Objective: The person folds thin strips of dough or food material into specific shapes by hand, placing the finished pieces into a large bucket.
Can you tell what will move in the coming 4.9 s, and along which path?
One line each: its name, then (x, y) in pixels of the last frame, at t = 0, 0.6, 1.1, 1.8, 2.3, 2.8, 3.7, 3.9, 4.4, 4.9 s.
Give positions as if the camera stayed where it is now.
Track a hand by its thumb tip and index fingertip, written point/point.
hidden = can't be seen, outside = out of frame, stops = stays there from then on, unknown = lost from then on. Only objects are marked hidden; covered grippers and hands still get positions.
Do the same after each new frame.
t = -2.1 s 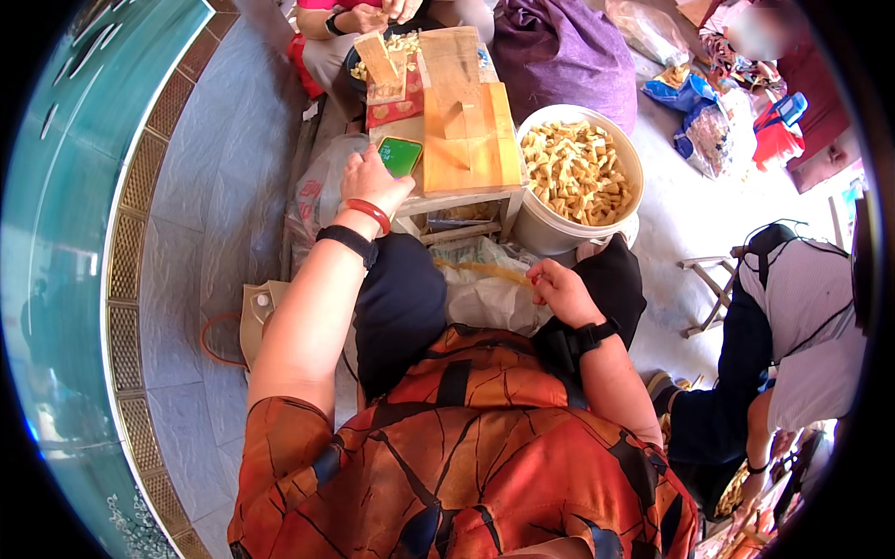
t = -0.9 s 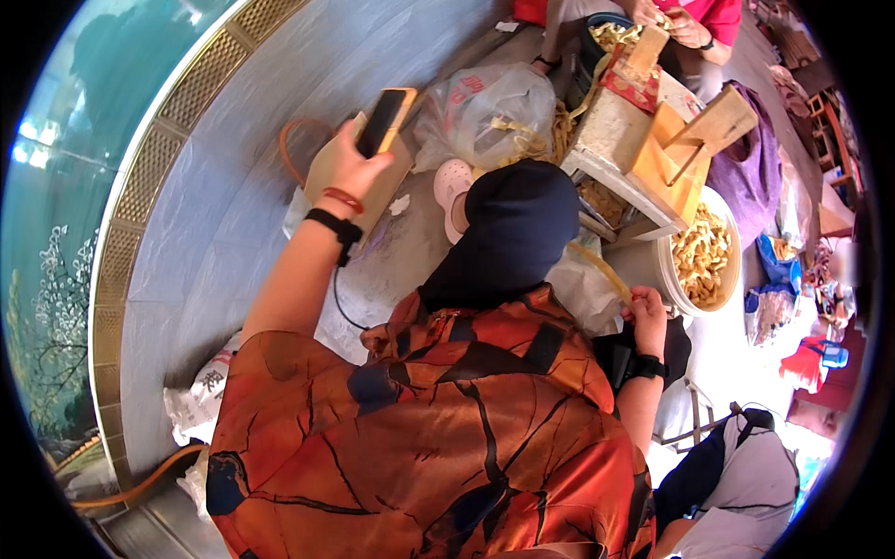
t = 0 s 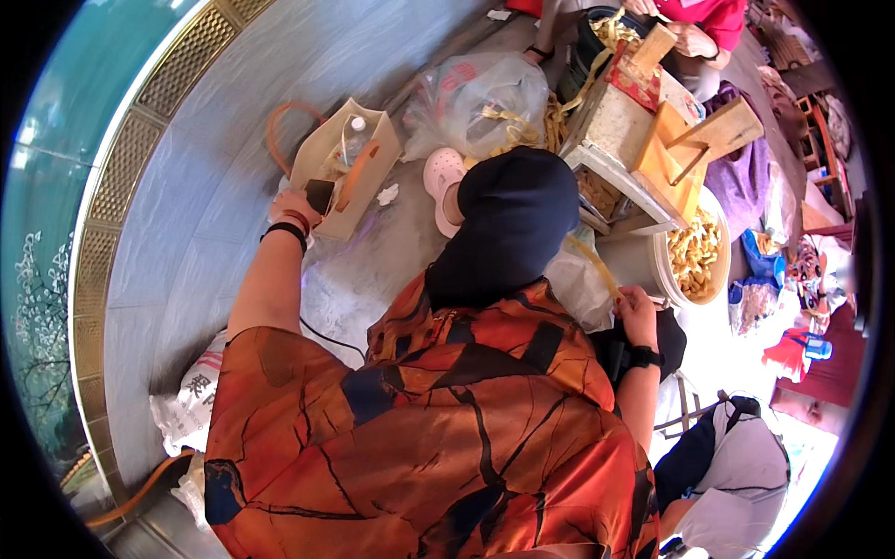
long yellow dough strip: (598, 266) (664, 286) (630, 272) (618, 243) (617, 261) (608, 264) (619, 248) (617, 243) (680, 176) (624, 243)
left hand: (316, 217)/(302, 198) (656, 286)/(688, 273) (613, 270)/(607, 273) (598, 264)/(622, 244) (619, 265)/(631, 252) (605, 265)/(607, 264) (627, 223)/(629, 221) (626, 219)/(622, 221) (669, 167)/(659, 172) (622, 249)/(624, 252)
right hand: (622, 299)/(620, 294) (671, 305)/(681, 291) (647, 291)/(650, 276) (600, 279)/(606, 269) (629, 256)/(627, 254) (618, 268)/(625, 259) (618, 258)/(634, 245) (624, 261)/(637, 257) (693, 202)/(695, 196) (633, 266)/(644, 239)

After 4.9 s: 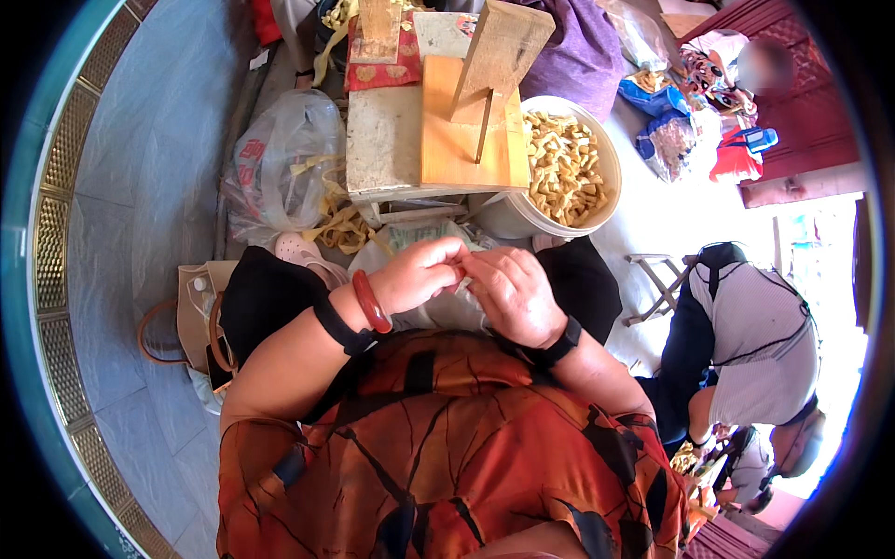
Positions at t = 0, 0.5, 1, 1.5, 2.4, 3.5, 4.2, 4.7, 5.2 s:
long yellow dough strip: (460, 268) (470, 230) (509, 271) (499, 279) (466, 247) (464, 157) (471, 235) (473, 279) (477, 263)
left hand: (464, 273)/(469, 272) (460, 235)/(476, 238) (485, 258)/(515, 235) (491, 274)/(500, 260) (455, 206)/(458, 202) (450, 156)/(433, 167) (463, 237)/(485, 216) (470, 281)/(474, 281) (475, 268)/(478, 252)
right hand: (485, 284)/(475, 259) (512, 264)/(497, 248) (497, 306)/(499, 302) (505, 252)/(500, 249) (493, 264)/(482, 285) (546, 168)/(547, 150) (468, 294)/(467, 272) (482, 271)/(482, 267) (483, 276)/(486, 253)

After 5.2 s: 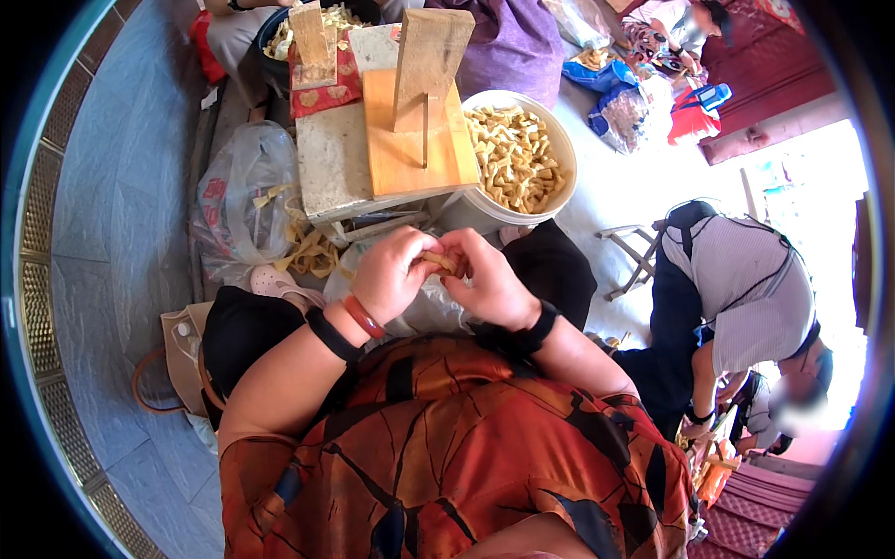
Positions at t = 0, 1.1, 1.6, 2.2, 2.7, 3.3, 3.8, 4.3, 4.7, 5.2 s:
long yellow dough strip: (439, 261) (421, 252) (424, 189) (443, 248) (434, 244) (455, 266) (459, 265) (428, 255) (421, 241) (397, 157)
left hand: (438, 267)/(438, 250) (412, 215)/(415, 195) (396, 172)/(393, 183) (433, 238)/(430, 235) (426, 245)/(445, 230) (445, 267)/(453, 251) (445, 261)/(448, 253) (407, 219)/(408, 217) (410, 214)/(407, 222) (397, 151)/(385, 160)
right hand: (448, 273)/(446, 250) (435, 268)/(442, 256) (465, 189)/(463, 180) (457, 249)/(451, 225) (443, 297)/(433, 284) (457, 237)/(450, 244) (462, 260)/(459, 244) (461, 256)/(455, 279) (450, 252)/(458, 247) (476, 153)/(476, 148)

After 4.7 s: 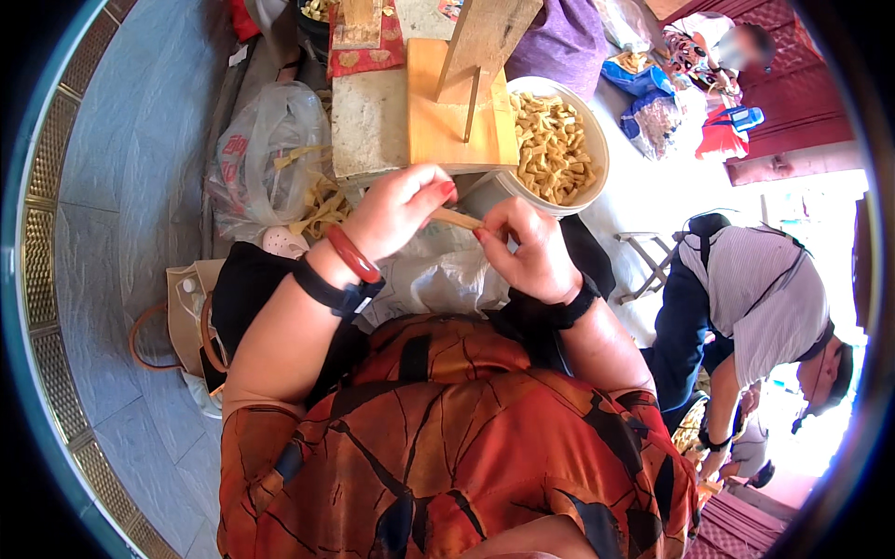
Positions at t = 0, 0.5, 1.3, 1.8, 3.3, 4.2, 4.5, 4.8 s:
long yellow dough strip: (456, 218) (438, 129) (463, 213) (478, 237) (457, 223) (443, 182) (478, 265) (478, 256)
left hand: (448, 189)/(443, 196) (439, 123)/(426, 130) (453, 220)/(477, 199) (476, 246)/(481, 235) (447, 185)/(445, 175) (458, 201)/(444, 192) (478, 274)/(473, 264) (475, 262)/(471, 255)
right hand: (484, 234)/(494, 229) (519, 136)/(520, 132) (465, 273)/(450, 260) (489, 219)/(483, 218) (482, 243)/(494, 235) (557, 153)/(556, 145) (523, 176)/(529, 176) (532, 160)/(531, 154)

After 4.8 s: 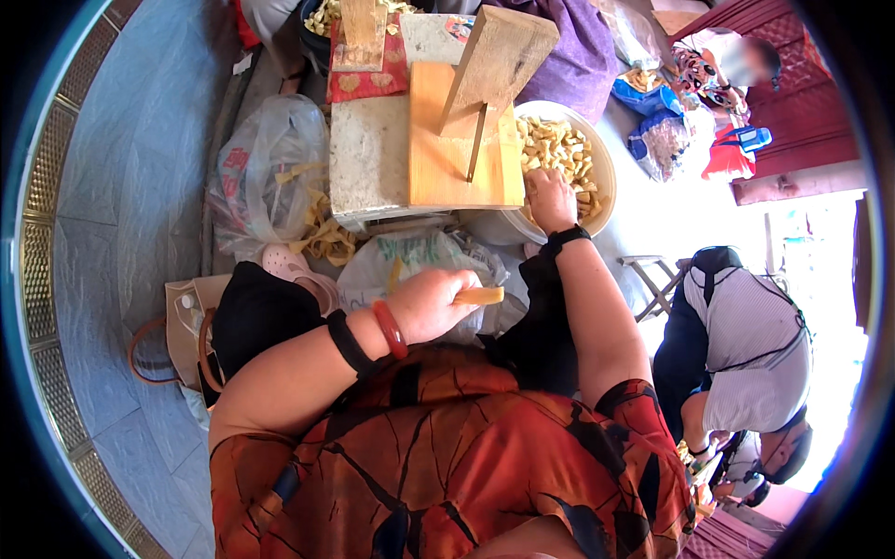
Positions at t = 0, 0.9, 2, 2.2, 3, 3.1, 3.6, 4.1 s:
long yellow dough strip: (477, 295) (480, 280) (446, 147) (448, 133) (438, 296) (430, 306) (432, 337) (466, 248)
small knotted dough piece: hidden (503, 314) (489, 182) (484, 162) hidden hidden hidden hidden
left hand: (473, 301)/(470, 293) (491, 291)/(488, 291) (469, 181)/(470, 170) (462, 162)/(460, 150) (431, 306)/(422, 293) (425, 315)/(415, 304) (445, 333)/(448, 347) (435, 260)/(453, 262)
right hand: (537, 188)/(536, 182) (499, 301)/(498, 289) (511, 191)/(513, 184) (503, 172)/(504, 163) (445, 295)/(440, 291) (449, 263)/(442, 259) (457, 346)/(440, 319) (518, 265)/(508, 246)

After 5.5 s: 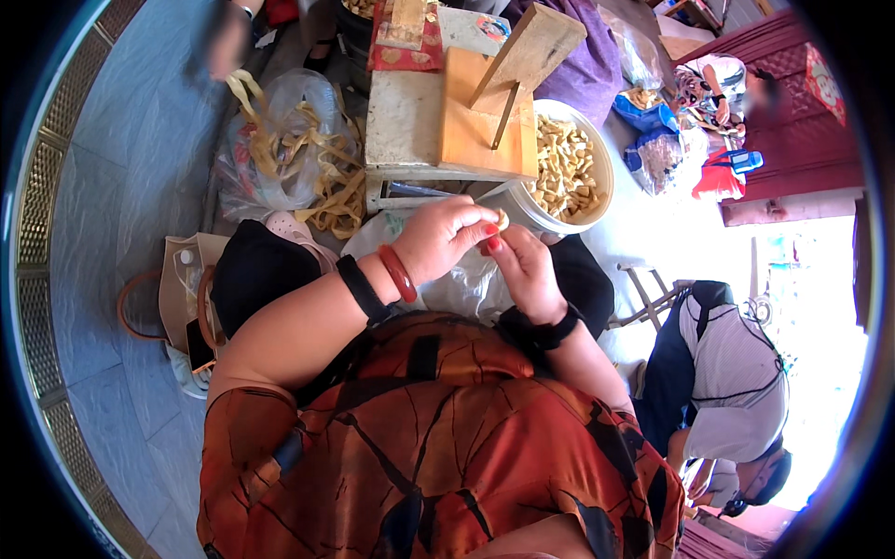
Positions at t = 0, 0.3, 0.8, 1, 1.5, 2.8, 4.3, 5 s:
long yellow dough strip: (496, 224) (481, 243) (490, 184) (499, 134) (497, 230) (492, 253) (472, 214) (480, 189)
left hand: (490, 223)/(491, 214) (477, 201)/(476, 197) (464, 174)/(463, 189) (477, 126)/(465, 139) (497, 217)/(499, 231) (485, 248)/(496, 236) (445, 157)/(448, 163) (475, 189)/(495, 195)
right hand: (492, 245)/(492, 248) (502, 242)/(502, 237) (526, 198)/(527, 186) (526, 150)/(527, 144) (510, 228)/(509, 206) (497, 249)/(490, 233) (541, 227)/(545, 211) (499, 233)/(498, 227)

